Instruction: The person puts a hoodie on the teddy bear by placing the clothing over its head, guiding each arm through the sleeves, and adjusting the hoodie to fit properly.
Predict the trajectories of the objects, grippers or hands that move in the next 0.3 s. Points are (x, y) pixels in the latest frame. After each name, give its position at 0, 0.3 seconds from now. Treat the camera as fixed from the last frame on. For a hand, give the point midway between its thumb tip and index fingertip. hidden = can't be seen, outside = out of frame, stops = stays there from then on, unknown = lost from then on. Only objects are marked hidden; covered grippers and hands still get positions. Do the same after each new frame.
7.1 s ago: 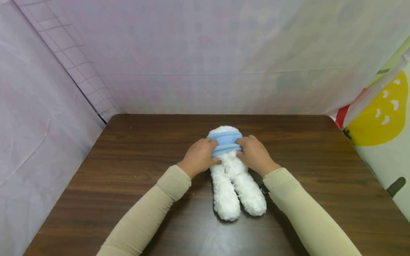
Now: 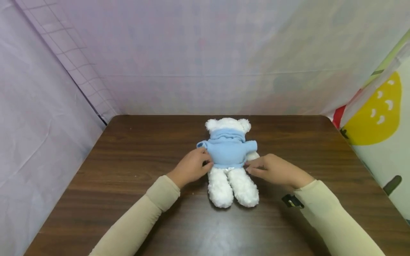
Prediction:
left hand: (218, 163) (217, 153)
right hand: (251, 167) (257, 147)

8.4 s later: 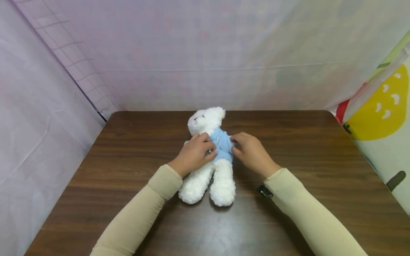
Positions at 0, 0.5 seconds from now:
right hand: (236, 143) (249, 136)

